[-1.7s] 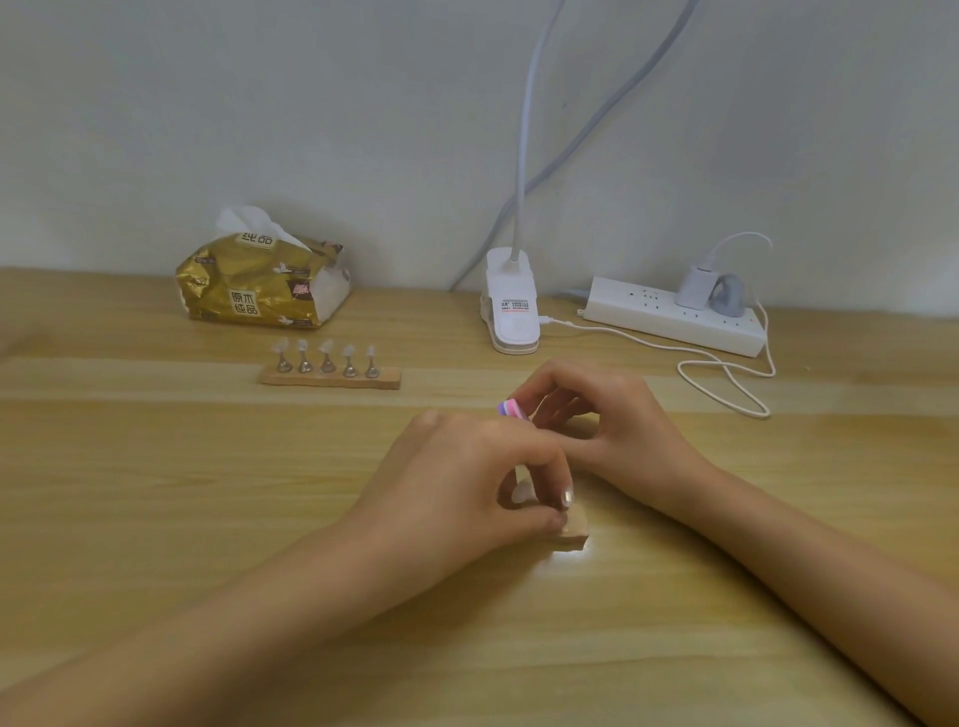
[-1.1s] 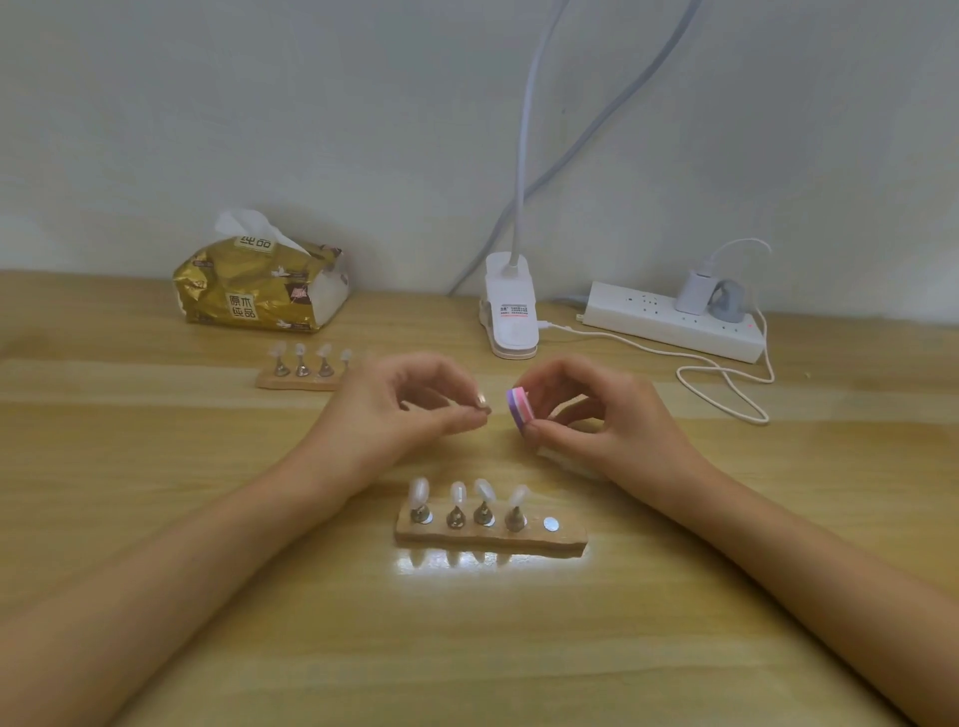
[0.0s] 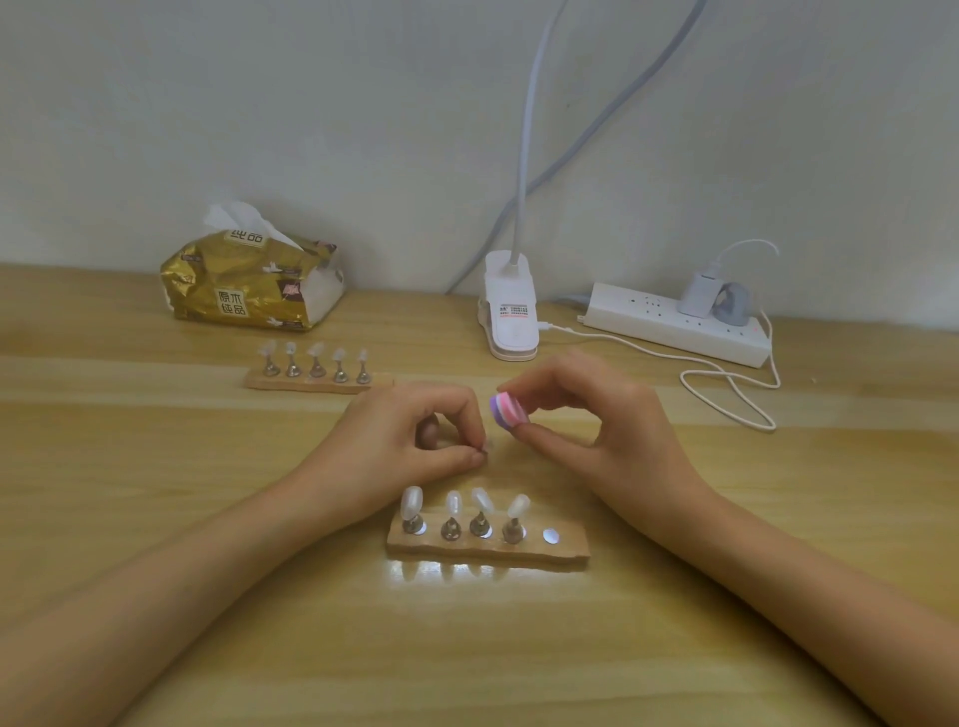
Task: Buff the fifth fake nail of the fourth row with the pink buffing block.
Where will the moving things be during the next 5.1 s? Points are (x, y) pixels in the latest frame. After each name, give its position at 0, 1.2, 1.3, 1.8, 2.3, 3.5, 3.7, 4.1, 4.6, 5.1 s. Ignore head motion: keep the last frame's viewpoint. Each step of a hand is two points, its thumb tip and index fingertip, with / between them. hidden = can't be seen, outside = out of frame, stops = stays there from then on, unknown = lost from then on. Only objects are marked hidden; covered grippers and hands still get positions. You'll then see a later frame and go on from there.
pink and purple buffing block: (508, 411) (507, 425) (497, 435) (499, 436) (507, 431) (497, 429) (501, 430) (496, 432) (502, 436) (506, 434)
right hand: (506, 421)/(507, 413) (504, 434)/(509, 425) (501, 439)/(505, 431) (501, 439)/(507, 433) (507, 439)/(514, 429) (504, 440)/(502, 425) (508, 438)/(506, 423) (506, 443)/(504, 429) (503, 442)/(513, 432) (504, 442)/(514, 435)

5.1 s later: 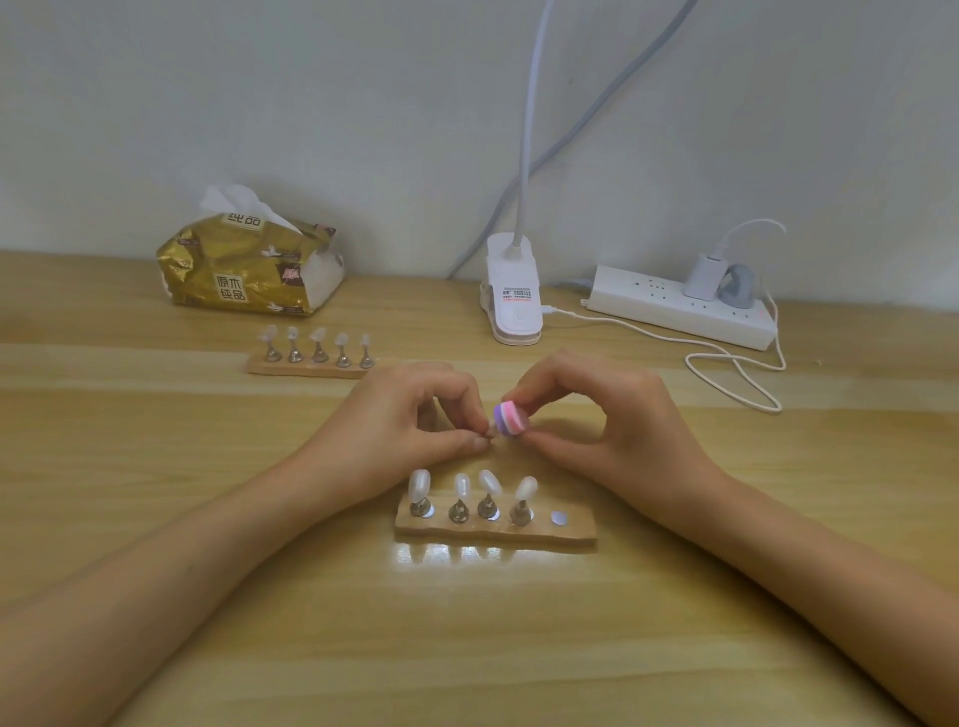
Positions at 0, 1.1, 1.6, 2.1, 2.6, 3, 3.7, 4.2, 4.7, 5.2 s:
pink and purple buffing block: (511, 417) (506, 423) (502, 412) (502, 416) (498, 413) (499, 418) (525, 388) (495, 421) (497, 417) (500, 408)
right hand: (510, 425)/(520, 417) (509, 432)/(516, 421) (504, 422)/(513, 411) (509, 426)/(516, 412) (509, 422)/(510, 407) (507, 425)/(510, 412) (530, 399)/(525, 388) (501, 426)/(499, 413) (502, 424)/(506, 411) (505, 423)/(508, 404)

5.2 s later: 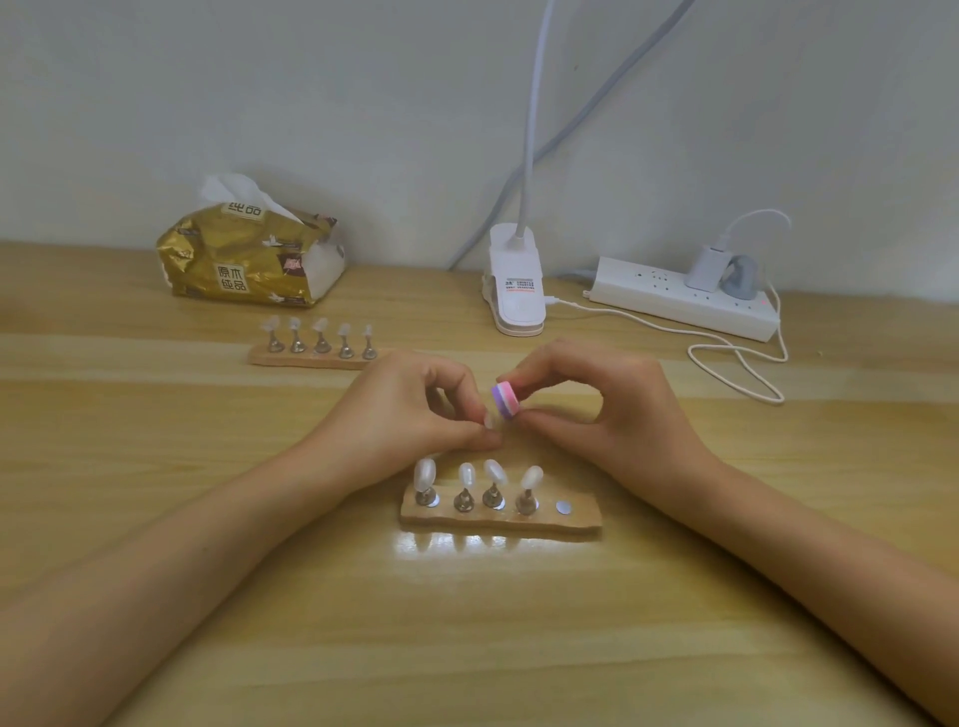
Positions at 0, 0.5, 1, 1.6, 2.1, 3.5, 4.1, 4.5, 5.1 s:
left hand: (506, 443)/(481, 434) (499, 453)/(487, 429) (486, 437)/(480, 432) stops

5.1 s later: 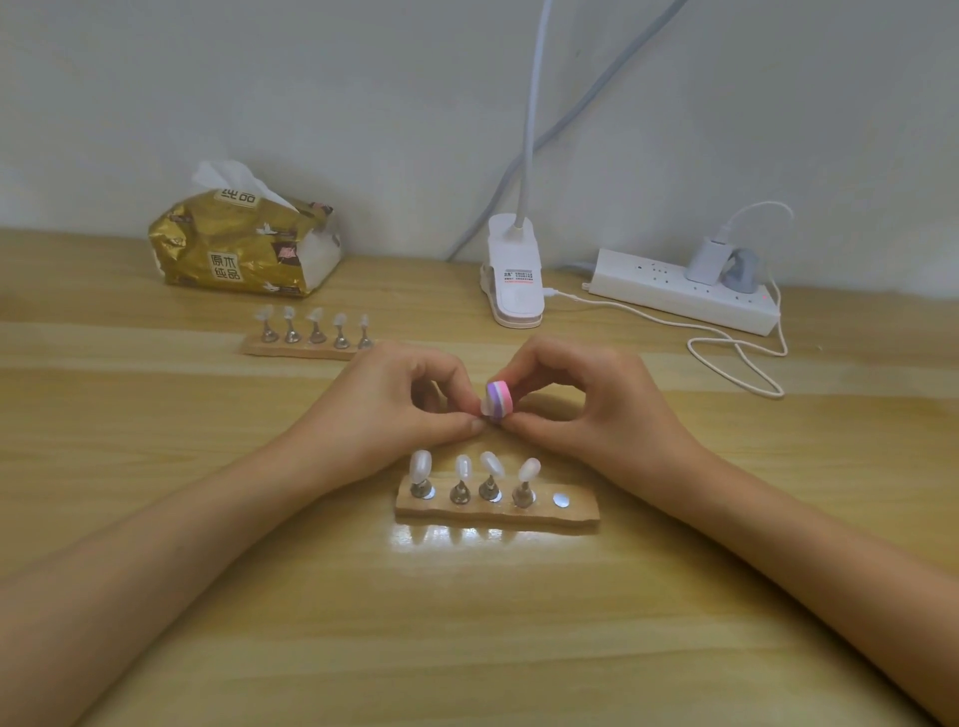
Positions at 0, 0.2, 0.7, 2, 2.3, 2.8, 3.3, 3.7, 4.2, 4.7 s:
pink and purple buffing block: (498, 399) (497, 396) (496, 387) (502, 389) (497, 380) (493, 388) (495, 393) (504, 384) (512, 390) (544, 380)
left hand: (488, 428)/(478, 424) (486, 428)/(476, 423) (484, 427)/(477, 424) (488, 428)/(482, 427) (486, 428)/(480, 424) (486, 428)/(480, 424) (489, 429)/(480, 425) (490, 426)/(482, 424) (490, 430)/(481, 424) (492, 418)/(490, 406)
right hand: (500, 413)/(507, 399) (500, 415)/(502, 397) (505, 408)/(501, 389) (508, 402)/(502, 384) (503, 396)/(502, 376) (500, 401)/(501, 382) (507, 407)/(508, 392) (504, 403)/(508, 385) (511, 402)/(517, 392) (520, 388)/(506, 351)

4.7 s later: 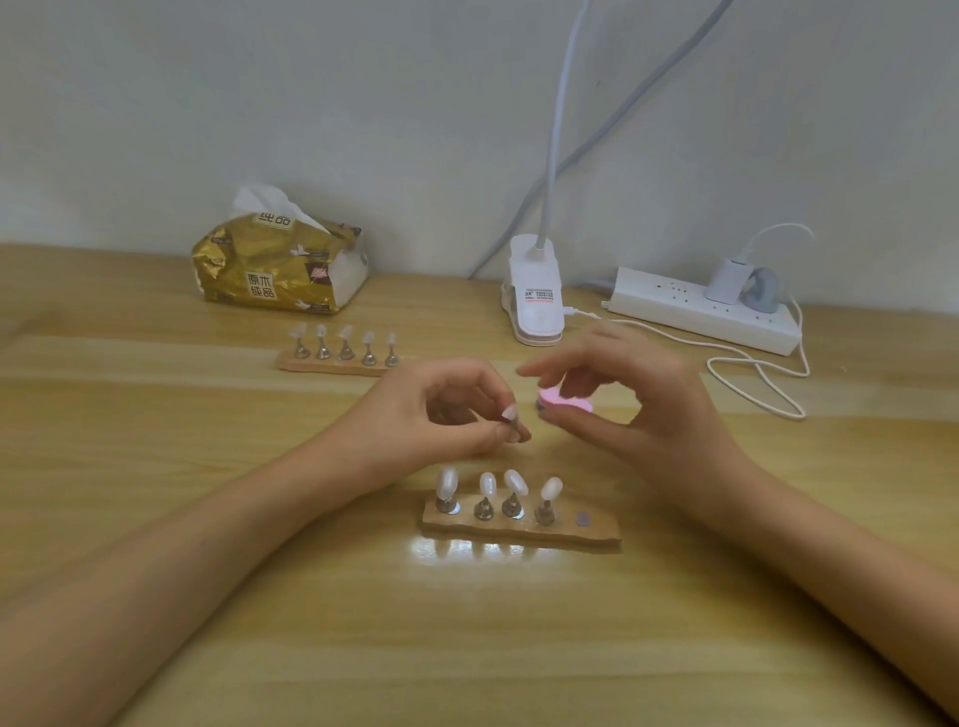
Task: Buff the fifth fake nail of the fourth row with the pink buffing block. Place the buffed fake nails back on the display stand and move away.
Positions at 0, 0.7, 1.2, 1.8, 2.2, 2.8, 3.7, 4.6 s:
pink and purple buffing block: (565, 400) (563, 397) (526, 394) (532, 404) stops
frosted fake nail on metal peg: (511, 418) (504, 415) (504, 424) (495, 392) (503, 412) (585, 502) hidden hidden
wooden stand with frosted nails: (520, 523) (520, 523) (520, 523) (520, 523) (520, 523) (517, 519) outside outside
left hand: (515, 436)/(513, 425) (506, 432)/(505, 421) (504, 439)/(503, 429) (503, 404)/(509, 402) (515, 425)/(508, 380) (430, 543)/(483, 477) (952, 446)/(931, 413) outside
right hand: (542, 408)/(529, 372) (545, 395)/(543, 389) (525, 413)/(521, 391) (541, 399)/(534, 350) (506, 416)/(495, 403) (583, 506)/(575, 494) outside (920, 357)/(932, 355)

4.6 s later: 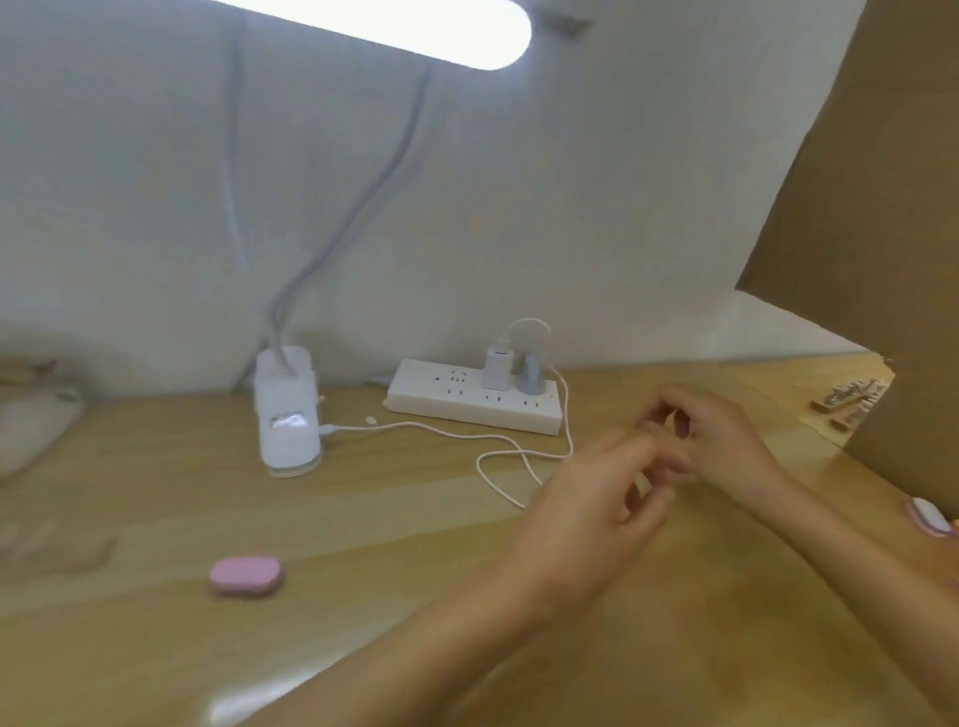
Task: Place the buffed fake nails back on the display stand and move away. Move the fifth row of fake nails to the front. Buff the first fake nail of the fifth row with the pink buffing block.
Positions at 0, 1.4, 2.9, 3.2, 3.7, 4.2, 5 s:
pink and purple buffing block: (246, 574) (306, 556) (205, 585) (214, 576) (217, 566) (198, 590) (209, 583)
clear fake nail on metal peg: hidden outside (150, 637) (153, 632) (151, 633) (148, 644) (152, 636)
left hand: (662, 486)/(688, 468) outside (214, 611)/(180, 618) stops
right hand: (638, 433)/(640, 434) (316, 578)/(292, 547) (211, 581)/(195, 559) (218, 579)/(205, 554) (217, 578)/(202, 554) (206, 588)/(199, 568) (210, 595)/(210, 582)

